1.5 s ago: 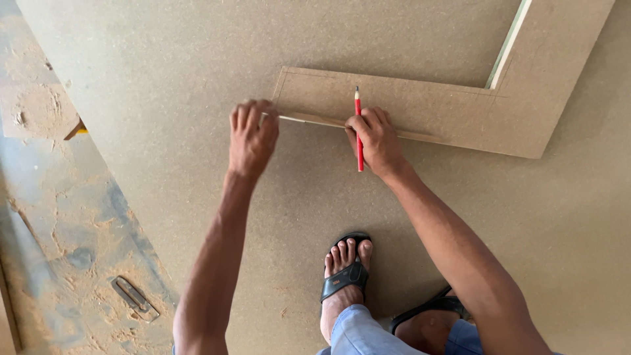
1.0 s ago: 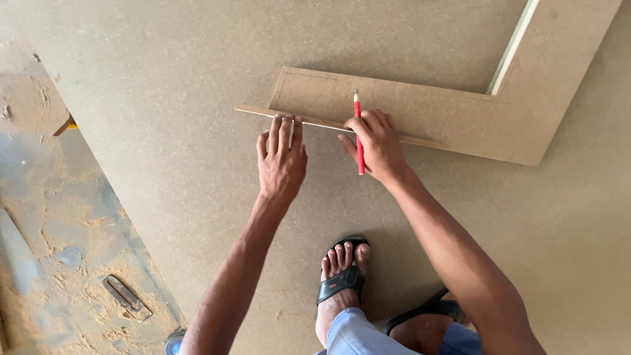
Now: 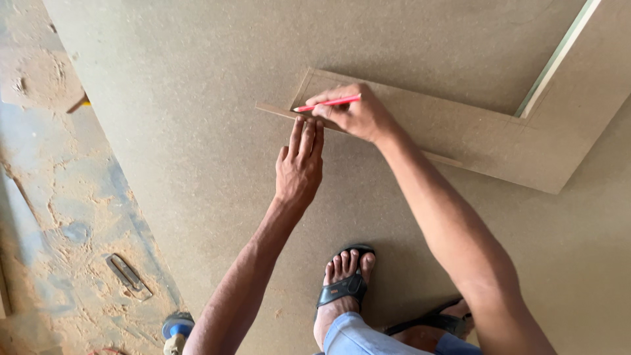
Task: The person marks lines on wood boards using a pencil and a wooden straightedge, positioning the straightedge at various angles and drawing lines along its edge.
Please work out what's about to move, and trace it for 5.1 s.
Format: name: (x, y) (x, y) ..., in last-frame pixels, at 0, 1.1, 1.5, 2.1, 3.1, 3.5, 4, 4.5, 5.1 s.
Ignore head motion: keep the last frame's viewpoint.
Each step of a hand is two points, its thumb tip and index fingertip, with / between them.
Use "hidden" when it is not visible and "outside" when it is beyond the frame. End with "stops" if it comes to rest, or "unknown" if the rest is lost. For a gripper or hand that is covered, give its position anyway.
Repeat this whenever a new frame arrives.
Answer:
red pencil: (327, 103) (355, 104) (319, 103) (366, 112) (590, 197) (566, 179) (456, 181) (460, 188) (459, 188)
thin wooden straightedge strip: (353, 134) (353, 130) (355, 134) (355, 132) (578, 175) (535, 154) (430, 176) (436, 183) (435, 183)
L-shaped MDF board: (538, 150) (538, 150) (538, 150) (538, 150) (546, 156) (465, 155) (433, 145) (439, 149) (439, 149)
left hand: (310, 152)/(316, 122) (309, 152)/(317, 122) (308, 153)/(316, 122) (309, 154)/(319, 122) (421, 169)/(437, 100) (333, 152)/(352, 81) (374, 165)/(388, 130) (400, 173)/(410, 167) (402, 173)/(410, 167)
right hand: (315, 112)/(309, 110) (342, 113)/(337, 112) (311, 111)/(303, 105) (345, 114)/(337, 108) (578, 177)/(570, 189) (538, 173)/(543, 170) (437, 186)/(443, 182) (439, 191)/(448, 189) (438, 190)/(446, 190)

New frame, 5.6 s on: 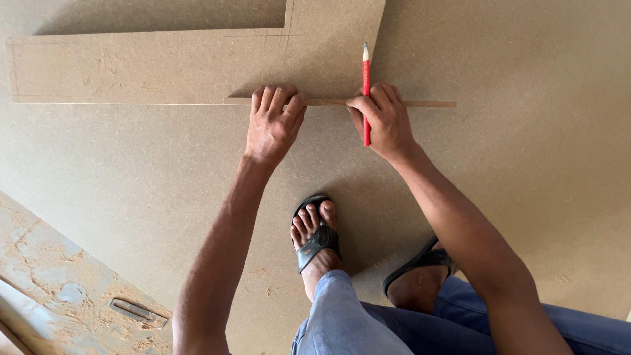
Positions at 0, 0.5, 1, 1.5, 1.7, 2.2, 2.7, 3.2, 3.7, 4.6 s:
red pencil: (366, 94) (366, 95) (366, 94) (366, 95) (366, 94) (365, 95) (376, 80) (380, 74) (350, 76) (337, 81)
left hand: (304, 107)/(304, 97) (324, 130)/(331, 104) (326, 127)/(333, 104) (314, 106)/(313, 97) (313, 108)/(312, 100) (327, 128)/(336, 101) stops
right hand: (349, 107)/(353, 103) (349, 108)/(353, 104) (349, 107)/(353, 104) (351, 106)/(354, 104) (351, 106)/(353, 104) (351, 108)/(354, 105) (365, 87)/(353, 73) (365, 85)/(363, 80) (338, 89)/(334, 88) (327, 94)/(320, 90)

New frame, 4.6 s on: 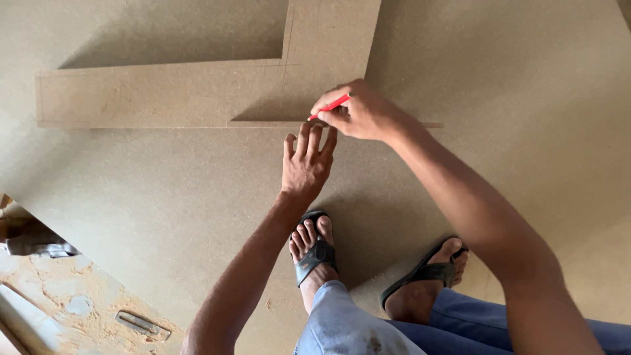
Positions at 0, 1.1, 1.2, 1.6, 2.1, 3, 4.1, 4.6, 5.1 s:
red pencil: (330, 106) (373, 107) (381, 102) (377, 123) (435, 88) (349, 44) (386, 57) (338, 94) (333, 101)
thin wooden straightedge strip: (335, 124) (344, 126) (345, 123) (340, 123) (424, 19) (298, 12) (344, 57) (314, 97) (308, 101)
L-shaped MDF board: (321, 90) (321, 90) (321, 90) (321, 90) (320, 77) (241, 130) (262, 62) stops
left hand: (325, 153)/(331, 125) (327, 153)/(334, 126) (327, 153)/(334, 124) (318, 150)/(320, 124) (317, 70)/(280, 42) (246, 84)/(229, 73) (232, 100)/(212, 78) (254, 112)/(246, 93) (251, 111)/(243, 104)
right hand: (322, 118)/(316, 115) (369, 117)/(373, 127) (377, 106)/(372, 107) (368, 130)/(370, 122) (423, 70)/(433, 62) (339, 46)/(334, 31) (375, 67)/(375, 55) (328, 106)/(328, 95) (321, 108)/(324, 104)

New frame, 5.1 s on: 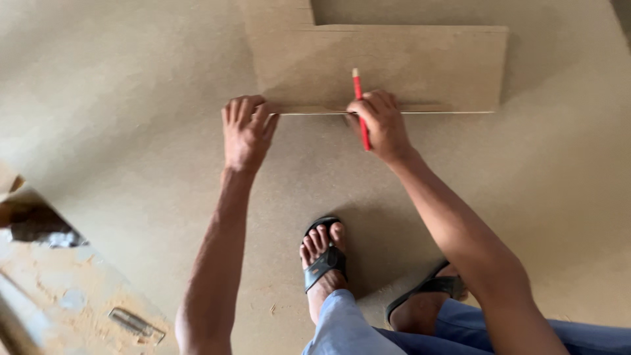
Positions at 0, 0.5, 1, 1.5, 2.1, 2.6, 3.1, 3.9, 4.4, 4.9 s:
red pencil: (361, 109) (362, 110) (359, 106) (358, 107) (357, 107) (344, 95) (297, 87) (305, 79) (286, 87) (325, 78)
left hand: (278, 114)/(271, 107) (279, 115)/(272, 108) (278, 115)/(271, 107) (278, 114)/(272, 106) (294, 128)/(295, 108) (295, 141)/(296, 108) stops
right hand: (348, 116)/(353, 111) (350, 113)/(354, 111) (346, 113)/(352, 109) (345, 114)/(352, 110) (345, 114)/(351, 111) (332, 95)/(327, 73) (287, 96)/(284, 93) (298, 92)/(297, 96) (278, 99)/(271, 94) (321, 92)/(328, 98)

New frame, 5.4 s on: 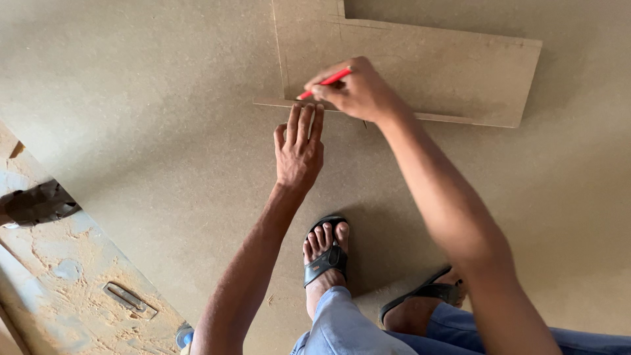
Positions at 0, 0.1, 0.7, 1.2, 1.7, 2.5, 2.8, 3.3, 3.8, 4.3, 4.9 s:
red pencil: (324, 83) (344, 83) (396, 96) (535, 103) (493, 120) (469, 129) stops
thin wooden straightedge strip: (360, 110) (357, 110) (365, 109) (515, 88) (453, 119) (439, 129) stops
L-shaped MDF board: (314, 59) (314, 59) (314, 59) (313, 58) (256, 8) stops
left hand: (310, 139)/(317, 107) (309, 139)/(318, 107) (331, 152)/(337, 122) (342, 137)/(321, 110) (339, 103)/(347, 77) (409, 122)/(413, 117) (411, 124)/(415, 117) (411, 122)/(414, 115) (412, 121)/(416, 114) (410, 122)/(413, 115) (422, 147)/(441, 126)
right hand: (314, 90)/(309, 91) (332, 96)/(328, 94) (373, 110)/(385, 101) (515, 93)/(521, 94) (461, 123)/(470, 118) (444, 136)/(453, 135) (442, 138)/(454, 135) (442, 136)/(452, 136) (441, 138)/(451, 135) (439, 136)/(451, 134) (447, 136)/(454, 138)

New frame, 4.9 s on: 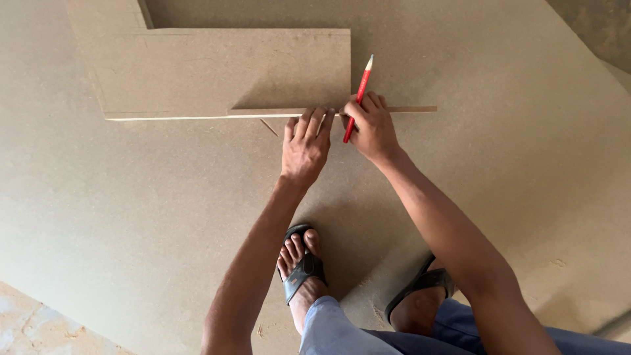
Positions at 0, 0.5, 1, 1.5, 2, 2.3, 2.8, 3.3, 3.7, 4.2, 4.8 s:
red pencil: (359, 99) (360, 100) (379, 78) (348, 82) (390, 67) (345, 83) (368, 77) (345, 78) (379, 74) (374, 23) (332, 79)
thin wooden straightedge strip: (332, 110) (333, 110) (333, 110) (333, 109) (336, 111) (335, 111) (334, 113) (332, 109) (328, 110) (354, 32) (284, 62)
L-shaped MDF board: (126, 72) (126, 72) (126, 72) (126, 72) (126, 72) (126, 72) (126, 72) (126, 72) (126, 72) (126, 72) (128, 14)
left hand: (325, 133)/(329, 108) (318, 149)/(333, 113) (323, 138)/(334, 109) (323, 135)/(334, 108) (323, 137)/(335, 110) (323, 136)/(334, 110) (325, 136)/(335, 109) (323, 134)/(334, 107) (322, 137)/(333, 109) (296, 148)/(259, 127) (251, 122)/(215, 112)
right hand: (342, 115)/(347, 114) (345, 117)/(347, 111) (374, 67)/(373, 71) (343, 82)/(340, 86) (379, 69)/(375, 71) (340, 87)/(336, 89) (361, 83)/(360, 84) (336, 86)/(335, 89) (365, 98)/(367, 87) (355, 43)/(363, 27) (314, 99)/(320, 97)

